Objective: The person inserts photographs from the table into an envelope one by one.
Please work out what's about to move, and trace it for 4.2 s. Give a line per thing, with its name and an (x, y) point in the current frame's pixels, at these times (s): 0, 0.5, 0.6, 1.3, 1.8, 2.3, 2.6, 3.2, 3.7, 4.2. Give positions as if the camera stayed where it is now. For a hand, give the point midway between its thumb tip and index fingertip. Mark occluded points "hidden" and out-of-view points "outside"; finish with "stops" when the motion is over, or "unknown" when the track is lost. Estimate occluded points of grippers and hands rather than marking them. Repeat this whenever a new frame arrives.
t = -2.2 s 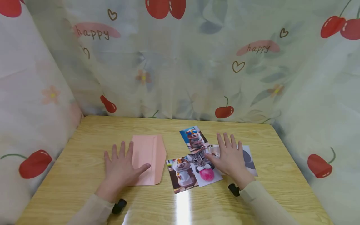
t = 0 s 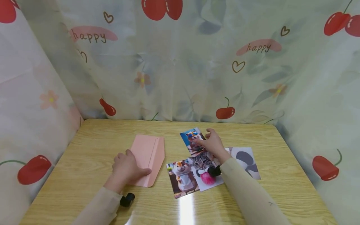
pink envelope: (146, 160) (144, 159) (146, 157) (147, 152) (154, 150) (161, 150) (160, 148) (156, 146) stops
blue photo of hamster in sunglasses: (195, 141) (194, 140) (195, 140) (195, 137) (201, 129) (195, 132) (188, 134) (174, 141) (171, 142) (170, 144)
left hand: (141, 160) (139, 162) (139, 162) (138, 157) (146, 156) (154, 155) (153, 154) stops
right hand: (200, 134) (200, 136) (199, 137) (201, 131) (210, 128) (204, 132) (197, 134) (183, 142) (179, 140) (177, 143)

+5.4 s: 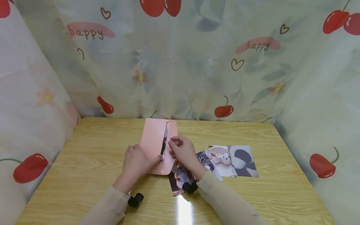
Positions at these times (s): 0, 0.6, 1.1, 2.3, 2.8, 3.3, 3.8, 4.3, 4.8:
photo of cat with pink pompom: (208, 165) (208, 165) (208, 165) (203, 172) (203, 172) (205, 170) (208, 155) (208, 144) (206, 138)
right hand: (170, 139) (193, 135) (205, 145) (205, 154) (204, 155) (207, 153) (211, 143) (215, 134) (212, 129)

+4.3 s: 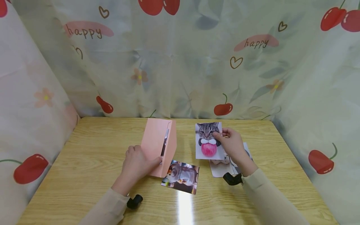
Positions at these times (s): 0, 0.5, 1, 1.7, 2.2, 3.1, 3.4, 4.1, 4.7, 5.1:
pink envelope: (157, 148) (160, 147) (162, 147) (161, 147) (160, 146) (158, 145) (161, 146) (165, 149) (161, 148) (157, 147)
blue photo of hamster in sunglasses: (165, 142) (168, 143) (170, 149) hidden hidden hidden hidden hidden hidden hidden
photo of cat with pink pompom: (209, 141) (205, 135) (189, 134) (180, 144) (178, 147) (173, 148) (174, 148) (172, 150) (169, 146) (166, 144)
left hand: (152, 153) (154, 153) (157, 154) (156, 153) (155, 153) (153, 152) (155, 153) (159, 156) (155, 155) (152, 154)
right hand: (214, 132) (212, 128) (198, 128) (188, 136) (185, 139) (181, 139) (181, 139) (175, 142) (176, 140) (184, 137)

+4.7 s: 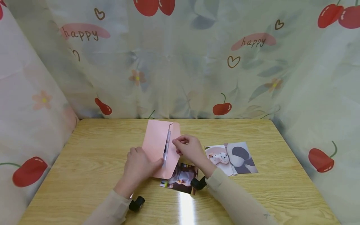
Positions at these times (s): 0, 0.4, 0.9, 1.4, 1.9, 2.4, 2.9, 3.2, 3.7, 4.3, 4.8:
pink envelope: (159, 149) (156, 148) (151, 147) (149, 147) (148, 147) (147, 145) (148, 146) (148, 145) (149, 145) (151, 145) (156, 147)
photo of cat with pink pompom: (167, 147) (164, 145) (159, 144) (156, 145) (155, 145) (154, 143) (155, 144) (155, 143) (156, 144) (159, 145) (164, 145)
photo of hamster in white shirt: (179, 178) (179, 178) (179, 178) (179, 178) (179, 177) (179, 177) (179, 176) (179, 176) (182, 177) (194, 150) (197, 130)
left hand: (154, 156) (150, 155) (146, 153) (144, 154) (143, 154) (142, 151) (142, 151) (142, 150) (143, 150) (144, 151) (148, 152)
right hand: (175, 140) (183, 138) (183, 149) (181, 156) (181, 161) (181, 163) (181, 164) (182, 167) (188, 163) (202, 144) (206, 131)

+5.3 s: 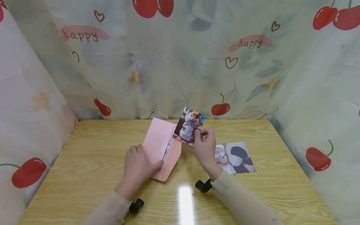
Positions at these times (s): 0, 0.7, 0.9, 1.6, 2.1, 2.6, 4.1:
photo of hamster in white shirt: (189, 128) (177, 137) (175, 140) (170, 146) (170, 147) (171, 148) (166, 148)
right hand: (198, 131) (186, 139) (185, 141) (179, 143) (178, 144) (175, 145) (191, 139)

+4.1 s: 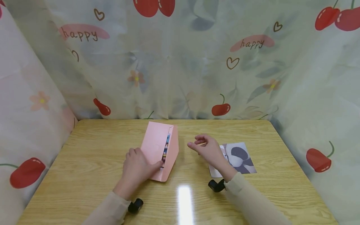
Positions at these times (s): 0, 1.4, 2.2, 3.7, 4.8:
photo of gray and white plush: (240, 158) (240, 158) (238, 158) (240, 144) (203, 136)
right hand: (191, 140) (236, 144) (239, 147) (245, 136) (213, 133)

